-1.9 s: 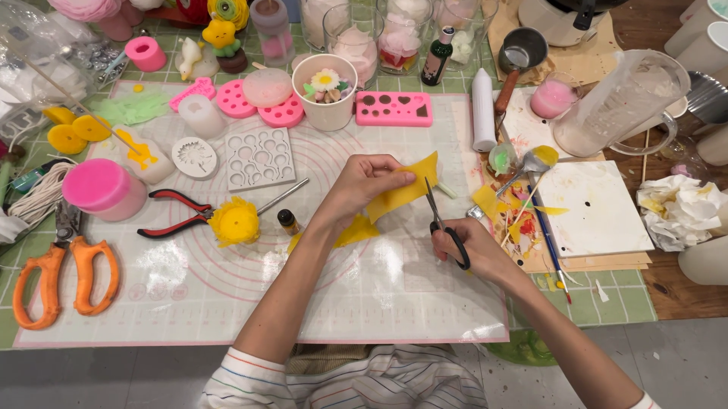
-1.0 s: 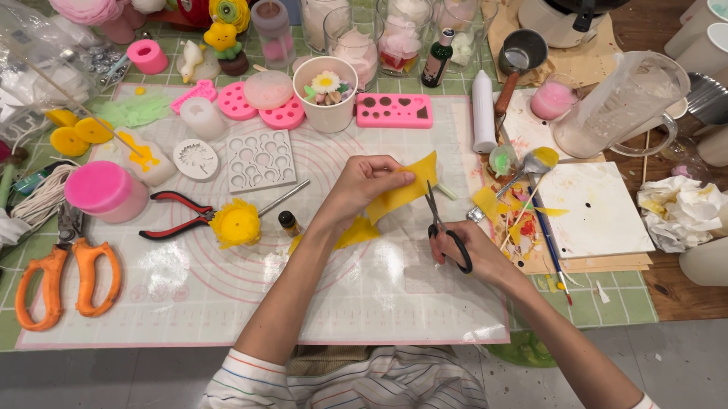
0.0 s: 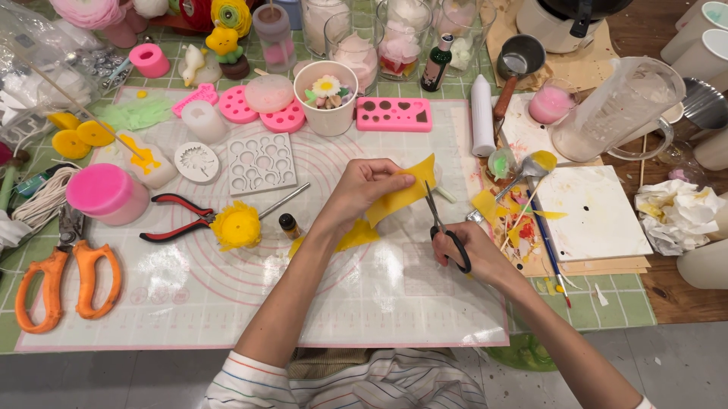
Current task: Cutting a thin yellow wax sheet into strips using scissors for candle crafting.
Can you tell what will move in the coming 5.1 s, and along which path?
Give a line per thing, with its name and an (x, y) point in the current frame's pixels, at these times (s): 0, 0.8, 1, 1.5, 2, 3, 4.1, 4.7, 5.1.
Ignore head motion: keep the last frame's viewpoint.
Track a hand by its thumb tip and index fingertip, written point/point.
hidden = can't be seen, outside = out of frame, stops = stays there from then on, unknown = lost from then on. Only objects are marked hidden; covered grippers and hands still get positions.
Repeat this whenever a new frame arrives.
thin yellow wax sheet: (404, 192) (403, 193) (403, 194) (403, 193) (401, 192) (406, 182) (419, 197) (418, 191) (411, 193)
black-handled scissors: (439, 225) (441, 226) (440, 227) (437, 227) (438, 227) (439, 216) (470, 207) (477, 204) (559, 188)
left hand: (409, 178)/(410, 183) (410, 181)/(412, 184) (408, 180)/(411, 183) (408, 180)/(410, 184) (407, 180)/(410, 183) (407, 172)/(411, 175) (433, 212)/(432, 213) (423, 197)/(425, 199) (420, 185)/(430, 178)
right hand: (435, 235)/(447, 259) (431, 239)/(449, 261) (432, 238)/(448, 260) (427, 238)/(442, 258) (426, 239)/(449, 262) (413, 249)/(453, 237) (455, 238)/(496, 198) (448, 209)/(452, 189) (517, 184)/(516, 179)

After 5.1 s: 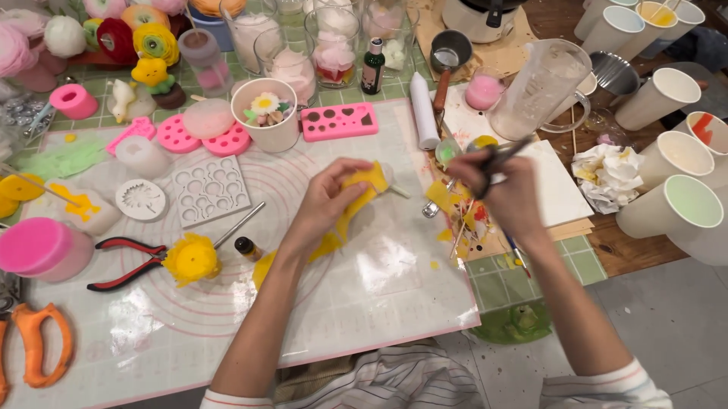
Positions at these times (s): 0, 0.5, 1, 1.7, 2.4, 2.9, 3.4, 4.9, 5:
thin yellow wax sheet: (359, 193) (347, 190) (346, 186) (351, 194) (355, 200) (351, 195) (350, 195) (351, 189) (351, 189)
black-handled scissors: (491, 166) (463, 209) (386, 221) (386, 215) (386, 214) (386, 219) (387, 218) (407, 162) (408, 160)
left hand: (366, 184)/(375, 176) (348, 181)/(349, 171) (340, 176)/(346, 170) (350, 182)/(352, 178) (356, 185)/(358, 183) (350, 177)/(351, 179) stops
right hand: (455, 169)/(453, 164) (448, 217)/(447, 218) (382, 242)/(388, 244) (378, 227)/(389, 236) (376, 225)/(386, 236) (377, 227)/(389, 240) (376, 229)/(391, 242) (369, 184)/(384, 179) (371, 181)/(386, 177)

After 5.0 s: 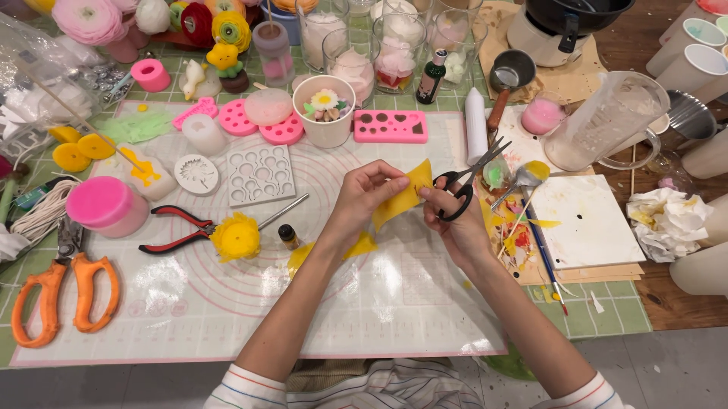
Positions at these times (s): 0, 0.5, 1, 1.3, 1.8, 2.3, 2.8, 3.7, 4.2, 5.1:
thin yellow wax sheet: (403, 195) (404, 200) (404, 190) (397, 178) (405, 193) (405, 194) (404, 193) stops
black-handled scissors: (466, 176) (467, 176) (477, 180) (447, 234) (435, 232) stops
right hand: (424, 191)/(439, 189) (425, 193)/(442, 189) (445, 187)/(448, 197) (452, 238)/(438, 251) (429, 247)/(435, 255) (425, 243)/(437, 255) stops

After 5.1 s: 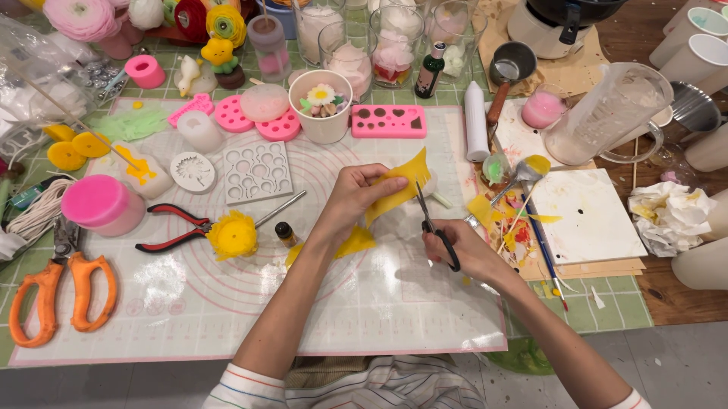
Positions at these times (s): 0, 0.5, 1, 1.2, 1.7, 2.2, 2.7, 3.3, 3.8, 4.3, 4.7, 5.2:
left hand: (401, 183)/(404, 186) (402, 183)/(404, 188) (403, 184)/(411, 187) (403, 186)/(412, 188) (403, 187)/(411, 190) (405, 188)/(411, 191) (406, 187)/(414, 193) stops

